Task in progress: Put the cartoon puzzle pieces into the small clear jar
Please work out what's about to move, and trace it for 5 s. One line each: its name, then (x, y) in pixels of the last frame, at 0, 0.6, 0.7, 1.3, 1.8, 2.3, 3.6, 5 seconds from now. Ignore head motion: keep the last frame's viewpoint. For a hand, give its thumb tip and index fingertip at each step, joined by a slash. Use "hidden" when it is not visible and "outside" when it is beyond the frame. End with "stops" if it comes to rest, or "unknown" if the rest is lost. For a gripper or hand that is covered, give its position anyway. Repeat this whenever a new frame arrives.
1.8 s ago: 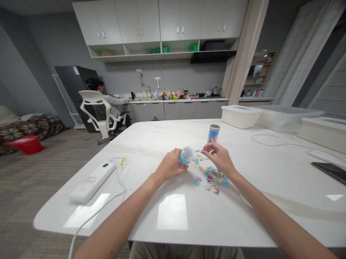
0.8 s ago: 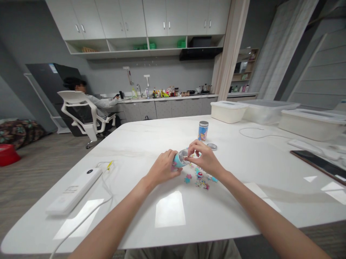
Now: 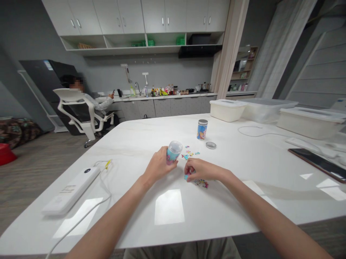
small clear jar with teal label: (173, 152) (174, 152) (174, 152) (174, 152) (174, 152) (176, 153) (180, 157) (174, 152)
pink and blue puzzle piece: hidden hidden hidden hidden hidden (191, 173) (190, 152) hidden
left hand: (175, 161)/(171, 155) (175, 162)/(171, 155) (175, 162)/(171, 154) (175, 162)/(172, 154) (175, 162)/(173, 153) (176, 163)/(173, 153) (178, 168)/(178, 157) (177, 161)/(172, 156)
right hand: (188, 180)/(186, 176) (189, 181)/(190, 181) (189, 181)/(189, 180) (195, 182)/(187, 176) (197, 184)/(185, 177) (192, 178)/(184, 175) (189, 153)/(191, 151) (187, 182)/(185, 175)

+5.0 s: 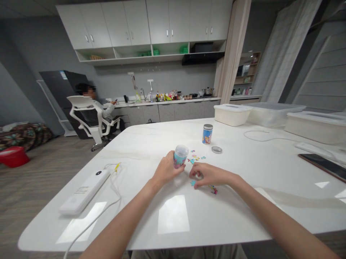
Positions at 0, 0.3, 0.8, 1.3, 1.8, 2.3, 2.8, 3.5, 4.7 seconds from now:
small clear jar with teal label: (180, 156) (182, 157) (188, 162) (180, 156) (183, 156) (183, 157) (183, 157) (191, 163) (185, 158)
turquoise puzzle piece: (193, 183) (193, 182) (195, 151) hidden hidden hidden hidden hidden hidden
left hand: (183, 165)/(178, 160) (184, 166)/(179, 159) (186, 172)/(186, 161) (184, 165)/(178, 161) (185, 167)/(180, 161) (185, 167)/(181, 161) (185, 167)/(181, 160) (191, 174)/(190, 162) (187, 168)/(183, 159)
right hand: (194, 186)/(191, 179) (194, 186)/(192, 183) (198, 150)/(198, 152) (212, 185)/(205, 165) (209, 177)/(206, 174) (210, 177)/(208, 176) (210, 174)/(207, 176) (195, 158)/(192, 159) (201, 178)/(200, 178)

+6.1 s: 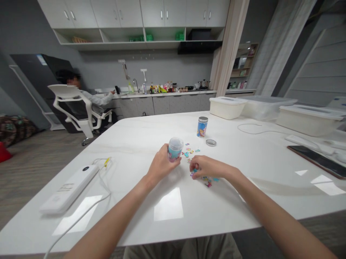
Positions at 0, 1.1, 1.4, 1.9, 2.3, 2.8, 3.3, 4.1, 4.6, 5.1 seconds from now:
small clear jar with teal label: (175, 149) (176, 151) (180, 153) (183, 155) (176, 150) stops
purple patterned puzzle piece: (192, 175) (193, 176) (193, 148) hidden hidden hidden hidden hidden hidden hidden
left hand: (179, 158)/(173, 152) (179, 161)/(175, 154) (181, 163)/(179, 153) (186, 165)/(182, 156) (182, 158)/(175, 153) (183, 161)/(176, 155) stops
right hand: (193, 178)/(192, 173) (196, 180)/(195, 179) (192, 148)/(194, 146) (197, 142)/(193, 143) (208, 189)/(200, 170) (204, 184)/(200, 175) (205, 182)/(203, 180) (203, 172)/(199, 175) (205, 176)/(198, 173) (201, 188)/(193, 179)

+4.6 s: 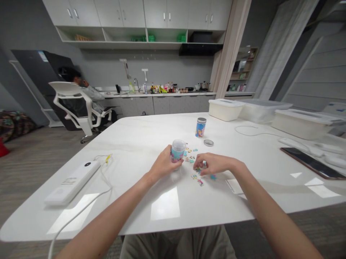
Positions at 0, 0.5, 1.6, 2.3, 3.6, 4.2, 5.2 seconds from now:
small clear jar with teal label: (177, 151) (177, 151) (177, 151) (187, 158) (177, 152) (176, 149) (186, 158)
left hand: (181, 160)/(176, 154) (182, 160)/(176, 154) (182, 161)/(177, 154) (187, 169)/(187, 157) (183, 159)/(177, 148) (182, 157)/(178, 145) (186, 167)/(186, 155)
right hand: (202, 175)/(195, 171) (198, 185)/(190, 176) (198, 180)/(194, 182) (193, 149)/(190, 153) (204, 177)/(203, 169) (205, 178)/(199, 167) (196, 149)/(195, 150)

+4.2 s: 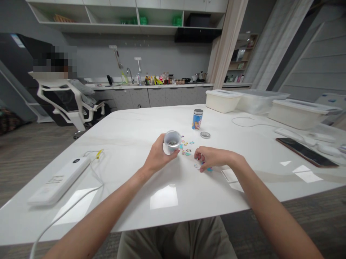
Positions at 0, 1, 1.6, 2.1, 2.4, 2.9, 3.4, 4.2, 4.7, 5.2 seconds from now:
small clear jar with teal label: (171, 142) (182, 151) (178, 146) (177, 146) (181, 149) (177, 148) (176, 146) (180, 150) (184, 156) (165, 147)
left hand: (178, 150)/(173, 138) (182, 161)/(182, 148) (180, 156)/(177, 146) (179, 155)/(176, 145) (182, 160)/(181, 147) (181, 158)/(177, 147) (178, 155)/(175, 145) (184, 162)/(183, 146) (185, 167)/(186, 151) (170, 156)/(166, 146)
right hand: (201, 171)/(196, 160) (192, 141)/(191, 143) (194, 167)/(193, 165) (193, 138)/(194, 140) (195, 136)/(189, 136) (208, 170)/(206, 168) (209, 170)/(205, 167) (198, 158)/(198, 154) (187, 134)/(180, 136) (182, 149)/(180, 146)

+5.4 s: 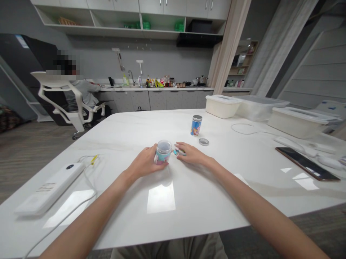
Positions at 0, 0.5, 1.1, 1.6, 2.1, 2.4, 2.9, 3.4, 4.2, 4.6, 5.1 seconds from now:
small clear jar with teal label: (163, 153) (164, 150) (168, 153) stops
red and white puzzle piece: hidden hidden hidden hidden hidden hidden (195, 157) (195, 157) (197, 160) (180, 145) hidden
right hand: (178, 157)/(174, 147) (178, 152)/(175, 153) (171, 141)/(165, 142) (185, 143)/(179, 143) (189, 153)/(186, 151) (188, 155)/(188, 152) (186, 151)/(187, 149) (169, 146)/(166, 145) (198, 162)/(198, 160) (180, 144)/(181, 141) (180, 147)/(178, 145)

